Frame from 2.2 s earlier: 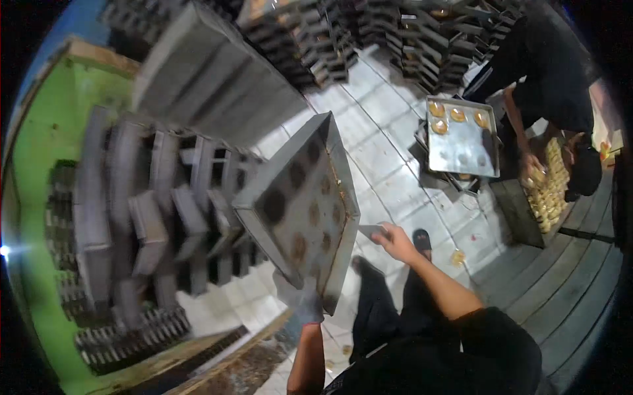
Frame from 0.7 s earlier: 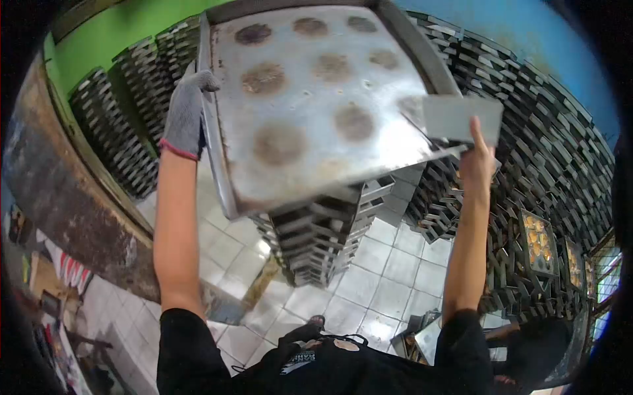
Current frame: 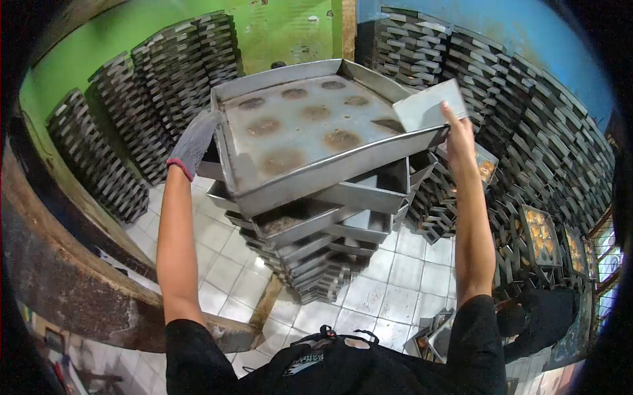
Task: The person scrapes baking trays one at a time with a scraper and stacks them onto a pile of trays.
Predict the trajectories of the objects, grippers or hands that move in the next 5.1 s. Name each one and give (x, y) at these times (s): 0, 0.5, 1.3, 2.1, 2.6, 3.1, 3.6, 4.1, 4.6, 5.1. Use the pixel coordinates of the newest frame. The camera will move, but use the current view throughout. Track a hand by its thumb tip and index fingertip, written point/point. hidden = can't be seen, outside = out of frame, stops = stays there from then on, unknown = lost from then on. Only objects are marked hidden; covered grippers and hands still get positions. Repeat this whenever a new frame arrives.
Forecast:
flat rectangular scraper: (430, 107) (426, 302) (414, 384) (429, 387) (351, 348) (333, 351) (364, 341) (330, 329) (359, 324) (351, 361)
square metal baking tray: (442, 338) (442, 338) (442, 338) (429, 347) (345, 344) (333, 346) stops
left hand: (217, 118)/(216, 122) (230, 272)/(225, 264) (428, 354)/(426, 353) (427, 357)/(430, 354) (350, 352)/(345, 340) (332, 353)/(326, 343) (329, 354)/(319, 346) stops
right hand: (450, 105)/(446, 104) (438, 289)/(429, 287) (417, 381)/(415, 382) (431, 386)/(428, 385) (354, 351)/(353, 347) (339, 348)/(340, 344) (363, 344)/(367, 340) (338, 332)/(338, 328) (358, 328)/(359, 325) (353, 361)/(354, 355)

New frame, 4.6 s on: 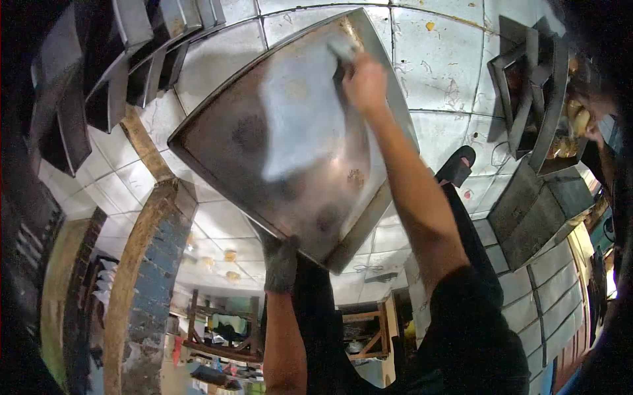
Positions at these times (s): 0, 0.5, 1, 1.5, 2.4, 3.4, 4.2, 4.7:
flat rectangular scraper: (343, 51) (368, 185) (351, 201) (331, 212) hidden hidden hidden hidden
square metal baking tray: (297, 136) (358, 142) (420, 179) (408, 275) hidden hidden hidden hidden
left hand: (297, 236)/(271, 211) (291, 234)/(264, 223) (299, 241)/(269, 217) (309, 251)/(285, 229) unknown
right hand: (346, 70)/(344, 54) (374, 180)/(372, 161) (361, 188)/(355, 174) (335, 226)/(343, 210) unknown

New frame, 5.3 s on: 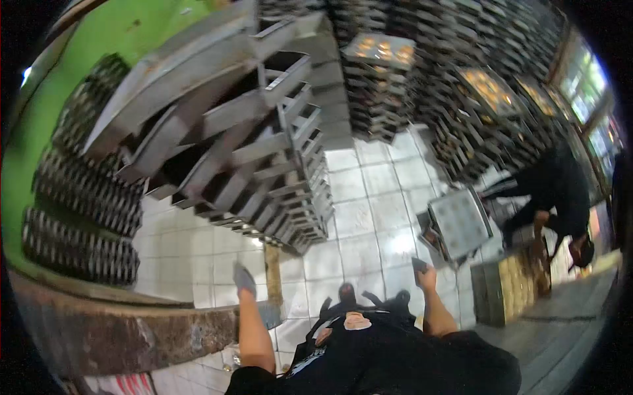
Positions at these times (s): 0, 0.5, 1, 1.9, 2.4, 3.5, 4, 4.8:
flat rectangular scraper: (419, 267) (448, 297) (439, 280) (359, 272) (356, 287) (383, 271) (368, 279) (396, 197)
square metal baking tray: (459, 223) (459, 223) (459, 223) (361, 259) (353, 265) (356, 261) (362, 253) (381, 177)
left hand: (235, 263)/(242, 260) (321, 302)/(320, 306) (420, 249)/(426, 242) (363, 276)/(356, 273) (353, 283)/(343, 279) (352, 278)/(344, 282) (361, 269)/(354, 269) (387, 271)/(367, 251)
right hand: (418, 269)/(423, 263) (444, 301)/(454, 297) (437, 279)/(437, 279) (362, 273)/(360, 270) (364, 276)/(363, 271) (385, 273)/(385, 270) (370, 282)/(369, 281) (398, 207)/(396, 197)

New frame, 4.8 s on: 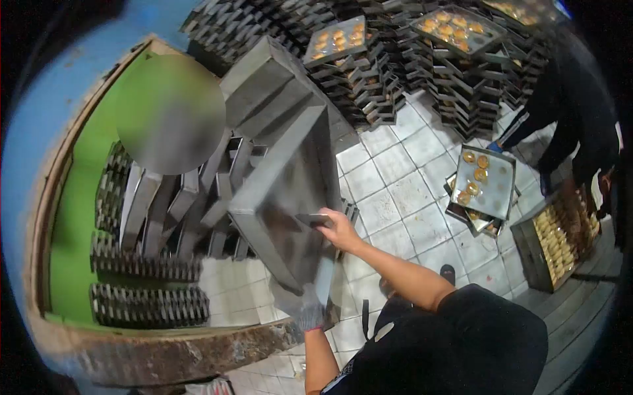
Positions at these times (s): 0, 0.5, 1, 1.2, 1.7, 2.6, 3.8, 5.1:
flat rectangular scraper: (314, 218) (378, 234) (98, 156) (89, 167) (106, 174) (358, 237) (479, 247) (401, 245)
square metal baking tray: (292, 207) (287, 210) (124, 216) (105, 203) (129, 187) (147, 180) stops
square metal baking tray: (484, 182) (484, 182) (484, 182) (484, 182) (484, 182) (484, 182) (473, 198) (376, 253)
left hand: (304, 288)/(276, 276) (276, 303)/(277, 288) (80, 278)/(85, 276) (82, 247)/(83, 238) (113, 222)/(113, 223) (279, 285)/(284, 284) (474, 206)/(475, 206) (379, 280)/(372, 281)
right hand: (316, 227)/(316, 217) (387, 241)/(372, 226) (89, 183)/(119, 146) (85, 178)/(107, 157) (105, 179)/(119, 165) (348, 238)/(355, 233) (481, 244)/(483, 246) (404, 249)/(402, 242)

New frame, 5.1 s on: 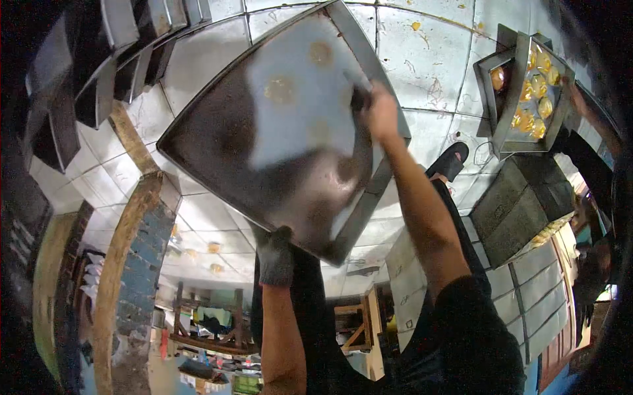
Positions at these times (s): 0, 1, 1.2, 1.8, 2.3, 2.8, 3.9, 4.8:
flat rectangular scraper: (360, 86) (314, 147) (348, 191) (373, 129) (347, 97) (441, 351) hidden hidden
square metal baking tray: (287, 128) (295, 129) (308, 133) (334, 137) (335, 156) hidden hidden hidden
left hand: (287, 228)/(259, 205) (295, 224)/(255, 209) (279, 222)/(252, 207) (296, 227)/(266, 205) (298, 226)/(274, 205) outside unknown
right hand: (368, 104)/(368, 82) (329, 153)/(324, 142) (351, 190)/(350, 170) (372, 154)/(375, 140) (353, 115)/(362, 114) (445, 360)/(453, 344) unknown

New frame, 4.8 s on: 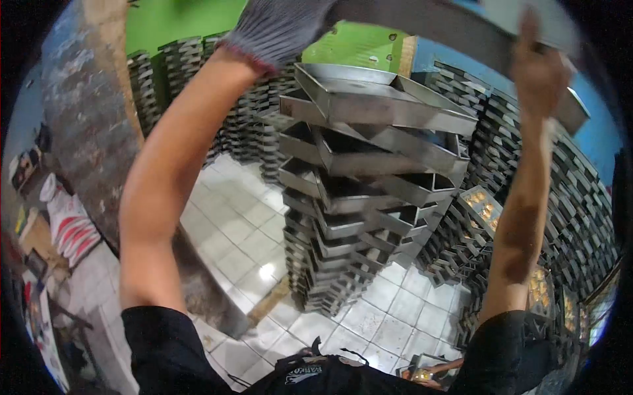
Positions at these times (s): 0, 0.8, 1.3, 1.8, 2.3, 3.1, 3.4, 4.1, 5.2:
flat rectangular scraper: (534, 22) (384, 43) (479, 252) (413, 386) outside (356, 367) (340, 360) (332, 360) (342, 368)
square metal baking tray: (445, 35) (372, 78) (381, 86) (381, 86) hidden hidden hidden hidden hidden
square metal baking tray: (435, 373) (435, 373) (435, 373) (435, 373) (435, 373) (381, 350) (355, 346) (351, 344) (356, 345)
left hand: outside (295, 65)/(304, 48) (271, 180)/(270, 195) (376, 363)/(373, 363) (413, 379)/(412, 377) (357, 367)/(354, 359) (341, 363)/(330, 356) (336, 361)/(324, 354) (334, 359)/(324, 355)
right hand: (510, 23)/(525, 31) (377, 53)/(385, 54) (475, 249)/(490, 244) (414, 386)/(415, 387) outside (359, 373)/(359, 370) (341, 363)/(341, 360) (337, 364)/(337, 358) (345, 372)/(346, 369)

